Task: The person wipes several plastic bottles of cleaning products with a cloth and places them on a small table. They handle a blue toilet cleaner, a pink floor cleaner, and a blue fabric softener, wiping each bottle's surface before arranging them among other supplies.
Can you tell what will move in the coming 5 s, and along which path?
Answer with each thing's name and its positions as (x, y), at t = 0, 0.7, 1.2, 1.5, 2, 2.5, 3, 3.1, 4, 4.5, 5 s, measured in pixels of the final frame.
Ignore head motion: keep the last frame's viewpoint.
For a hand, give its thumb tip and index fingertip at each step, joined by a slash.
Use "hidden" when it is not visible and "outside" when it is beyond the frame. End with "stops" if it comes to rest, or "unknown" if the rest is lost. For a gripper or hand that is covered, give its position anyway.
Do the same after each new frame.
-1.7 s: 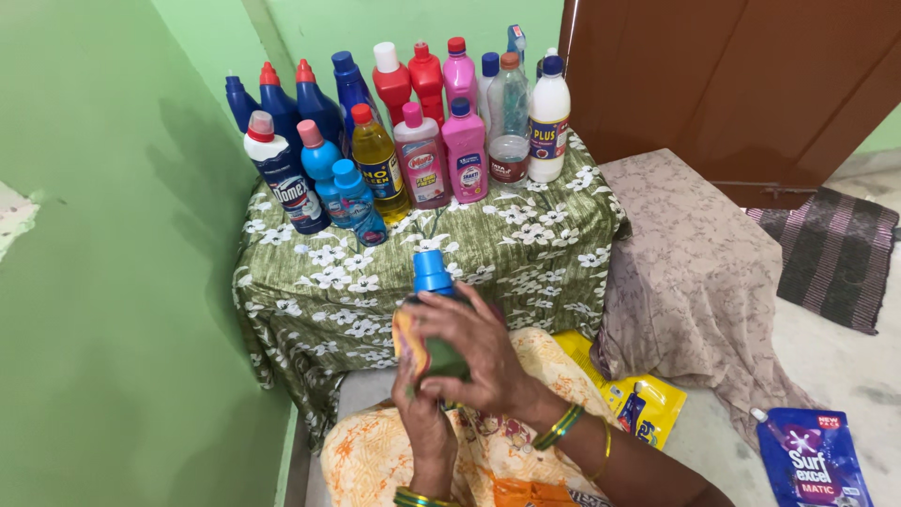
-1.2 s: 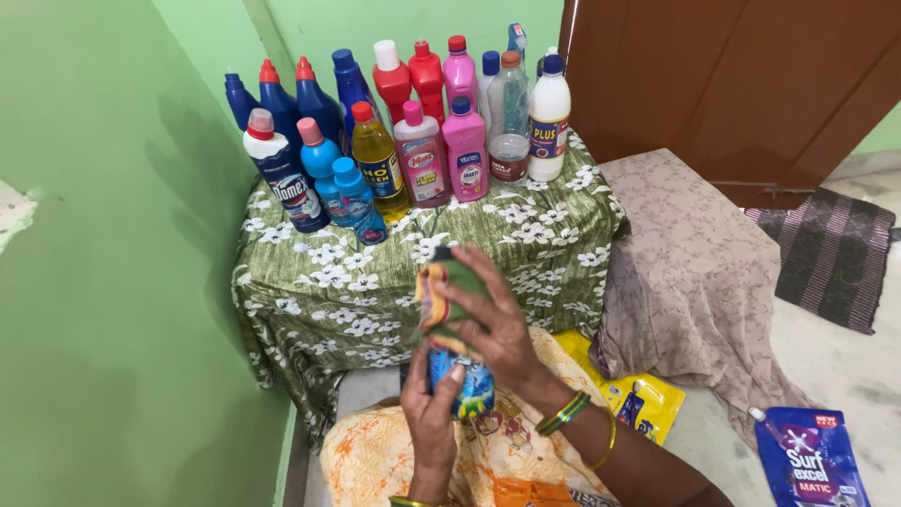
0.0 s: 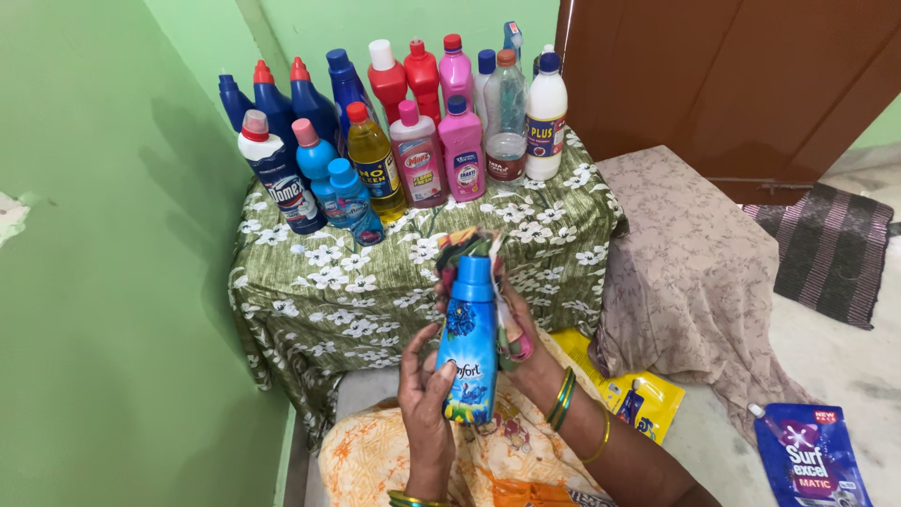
blue Comfort fabric softener bottle: (469, 342) (406, 312) (425, 322) (428, 322) (450, 339) (460, 366) (479, 362) (479, 355) (395, 332) (437, 343) (467, 364)
green multicolored wiping cloth: (494, 289) (449, 350) (472, 346) (464, 351) (487, 345) (489, 284) (503, 275) (505, 269) (437, 361) (414, 335) (476, 284)
left hand: (448, 367)/(432, 329) (412, 346)/(376, 323) (406, 348)/(399, 320) (422, 351)/(399, 317) (442, 378)/(436, 329) (428, 387)/(457, 347) (440, 374)/(456, 339) (458, 378)/(451, 336) (394, 358)/(370, 330) (405, 368)/(410, 342) (456, 374)/(444, 338)
right hand: (502, 264)/(451, 270) (441, 356)/(443, 309) (465, 343)/(457, 311) (457, 356)/(462, 303) (483, 324)/(473, 297) (484, 296)/(472, 251) (499, 286)/(476, 266) (495, 274)/(482, 262) (428, 381)/(430, 325) (420, 361)/(402, 323) (464, 290)/(448, 269)

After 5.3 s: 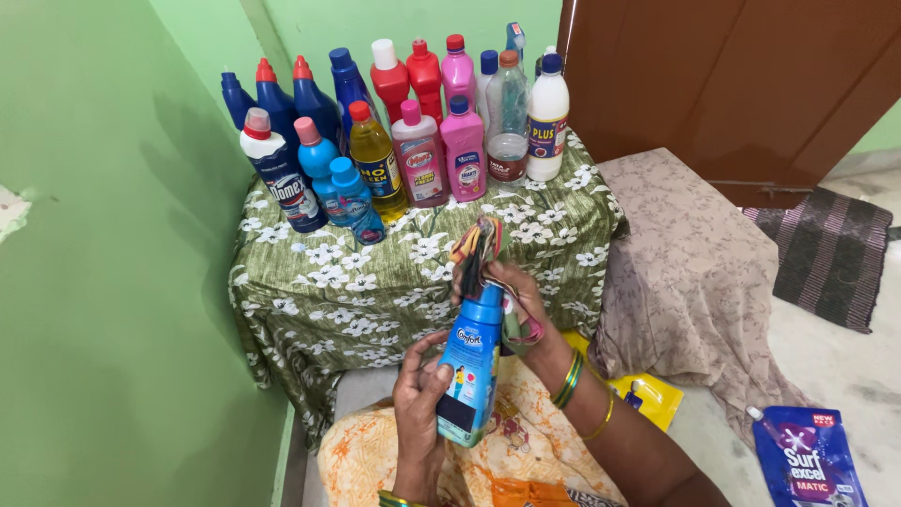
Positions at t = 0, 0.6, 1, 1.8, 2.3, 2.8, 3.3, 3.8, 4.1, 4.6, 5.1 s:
blue Comfort fabric softener bottle: (472, 361) (439, 340) (385, 337) (386, 341) (402, 338) (412, 336) (404, 273) (399, 205) (407, 203) stops
green multicolored wiping cloth: (487, 268) (461, 302) (433, 369) (449, 374) (455, 366) (462, 364) (445, 292) (436, 231) (441, 233) stops
left hand: (448, 367)/(441, 337) (414, 357)/(412, 336) (394, 364)/(371, 338) (349, 351)/(381, 324) (392, 365)/(393, 339) (424, 368)/(390, 334) (413, 306)/(385, 276) (409, 240)/(381, 207) (415, 242)/(392, 219) stops
right hand: (494, 261)/(461, 265) (457, 310)/(442, 288) (419, 379)/(413, 332) (438, 375)/(431, 344) (441, 362)/(438, 334) (448, 360)/(445, 323) (433, 299)/(430, 259) (427, 233)/(431, 201) (430, 231)/(435, 208) (435, 230)/(435, 213) (439, 227)/(438, 214)

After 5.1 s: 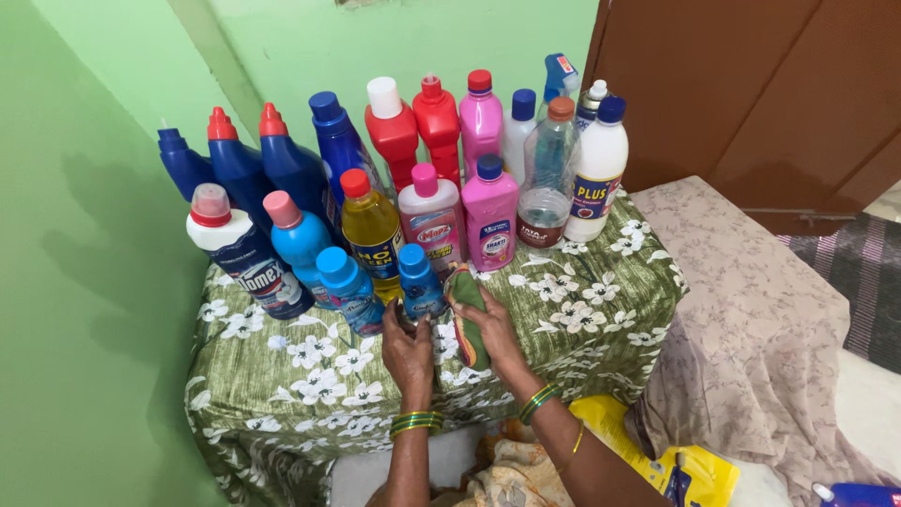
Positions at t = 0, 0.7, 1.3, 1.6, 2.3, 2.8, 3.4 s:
green multicolored wiping cloth: (469, 313) (492, 322) (524, 383) (584, 412) (772, 465) outside outside
left hand: (426, 318)/(392, 299) (420, 344)/(397, 322) (465, 398)/(446, 372) (535, 417)/(518, 387) (695, 485)/(686, 450) (705, 504)/(697, 476) (676, 485)/(670, 462)
right hand: (461, 309)/(457, 289) (498, 308)/(490, 300) (532, 357)/(515, 354) (595, 392)/(565, 385) (776, 461)/(767, 448) outside outside

